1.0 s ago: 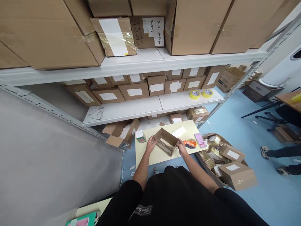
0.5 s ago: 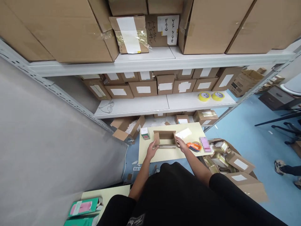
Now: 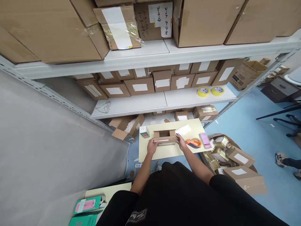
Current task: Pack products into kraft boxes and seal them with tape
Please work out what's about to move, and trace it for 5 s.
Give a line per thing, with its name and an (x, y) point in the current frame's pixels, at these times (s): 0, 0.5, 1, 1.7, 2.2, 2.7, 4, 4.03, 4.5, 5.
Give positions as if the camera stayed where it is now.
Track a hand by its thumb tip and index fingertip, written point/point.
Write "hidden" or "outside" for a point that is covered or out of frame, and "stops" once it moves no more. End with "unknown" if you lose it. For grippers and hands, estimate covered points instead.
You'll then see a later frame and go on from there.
small kraft cardboard box: (165, 137) (165, 137) (163, 142) (163, 145) (166, 141) (168, 140) (167, 141) (167, 141) (166, 142) hidden
orange and blue tape dispenser: (193, 143) (193, 143) (193, 143) (193, 143) (193, 143) (193, 143) (174, 139) stops
left hand: (157, 141)/(155, 138) (159, 138)/(158, 133) (156, 143)/(155, 139) (157, 147)/(155, 143) (161, 145)/(160, 140) (160, 146)/(159, 141) unknown
right hand: (176, 135)/(175, 134) (172, 140)/(174, 132) (171, 146)/(170, 139) (172, 150)/(171, 142) (176, 146)/(174, 138) (187, 139)/(186, 132) (175, 142)/(176, 138) (174, 142)/(175, 138) stops

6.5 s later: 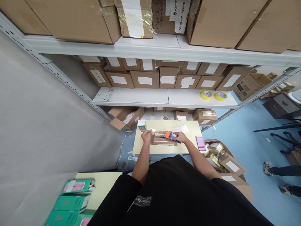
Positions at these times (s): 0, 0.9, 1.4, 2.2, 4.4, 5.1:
orange and blue tape dispenser: (171, 136) (166, 137) (166, 136) (190, 138) (191, 143) (191, 143)
left hand: (152, 129)/(153, 130) (151, 136)/(151, 138) unknown
right hand: (170, 137)/(172, 138) (165, 137)/(169, 138) (164, 136)/(169, 138) (186, 139)/(192, 136) (170, 139)/(172, 137) (172, 144)/(173, 136)

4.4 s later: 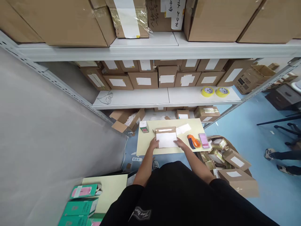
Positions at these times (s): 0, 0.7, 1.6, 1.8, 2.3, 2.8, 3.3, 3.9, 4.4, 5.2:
small kraft cardboard box: (166, 137) (168, 137) (167, 137) (166, 137) (169, 138) (171, 149) (157, 177) outside outside outside
right hand: (174, 140)/(175, 137) (176, 144)/(176, 136) (175, 139)/(174, 131) (172, 136)/(172, 129) (176, 129)/(177, 127) (173, 139)/(172, 141) (156, 160)/(152, 154) outside outside outside

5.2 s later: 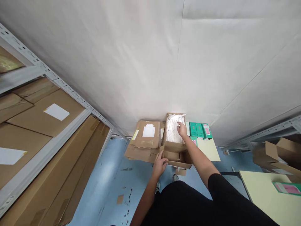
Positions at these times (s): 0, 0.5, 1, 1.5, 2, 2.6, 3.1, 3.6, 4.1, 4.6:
small kraft cardboard box: (176, 157) (173, 158) (189, 172) outside outside outside outside outside outside outside
green and white product carton: (288, 188) (288, 188) (288, 188) (288, 188) (288, 188) (288, 188) (288, 178) (290, 167) outside (294, 211)
small white packet: (179, 124) (175, 153) (187, 172) (252, 216) outside outside (298, 200) (298, 200) hidden hidden
left hand: (166, 164)/(168, 162) (164, 164)/(167, 163) (174, 173)/(177, 172) (234, 205)/(237, 205) (277, 218)/(281, 222) (275, 191)/(283, 195) (292, 178)/outside (298, 169)/outside outside (282, 202)/(293, 198)
right hand: (178, 127)/(177, 123) (177, 156)/(177, 149) (199, 170)/(199, 161) outside outside outside (294, 179)/(300, 180) outside outside outside

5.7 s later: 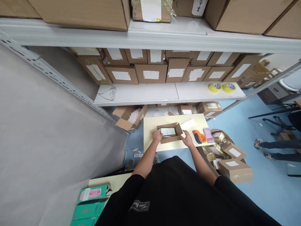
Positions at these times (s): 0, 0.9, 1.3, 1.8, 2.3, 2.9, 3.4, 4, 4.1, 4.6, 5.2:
small kraft cardboard box: (170, 133) (172, 138) (170, 162) outside outside outside outside outside outside (165, 214) (179, 146)
green and white product carton: (168, 132) (167, 137) (167, 159) outside outside outside outside outside outside (160, 207) (173, 146)
small white packet: hidden hidden hidden hidden hidden hidden outside outside outside (162, 210) (176, 144)
left hand: (163, 134)/(161, 135) (164, 146)/(166, 146) (168, 176)/(168, 173) outside outside outside outside outside outside outside/(166, 220) (171, 156)/(172, 154)
right hand: (181, 136)/(181, 130) (182, 137)/(180, 128) (183, 157)/(177, 148) (168, 225)/(155, 225) outside outside outside outside outside (175, 201)/(166, 197) (192, 144)/(189, 136)

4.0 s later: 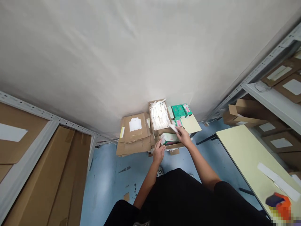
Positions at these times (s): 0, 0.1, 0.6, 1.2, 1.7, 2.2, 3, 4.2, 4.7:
small kraft cardboard box: (169, 139) (177, 137) (219, 138) (261, 150) (260, 148) (255, 150) (254, 149) (250, 148) (250, 147)
orange and blue tape dispenser: (279, 206) (279, 206) (279, 206) (279, 206) (279, 206) (279, 206) (279, 206) (272, 192) (272, 190)
green and white product carton: (169, 138) (174, 138) (217, 138) (257, 148) (258, 146) (255, 148) (255, 148) hidden hidden
small white packet: (174, 128) (177, 134) (220, 136) (261, 148) (263, 147) (259, 150) hidden hidden hidden
left hand: (164, 147)/(167, 147) (169, 146)/(171, 146) (207, 143)/(208, 143) (241, 145)/(242, 147) (241, 141)/(246, 140) (246, 144)/(248, 141) (245, 141)/(246, 136) (245, 144)/(248, 142) (245, 145)/(249, 142)
right hand: (176, 133)/(174, 126) (182, 136)/(180, 128) (234, 144)/(234, 136) (280, 166)/(290, 162) (274, 164)/(282, 163) (264, 165)/(274, 168) (261, 161)/(264, 162) (272, 189)/(272, 191) (275, 187)/(277, 189)

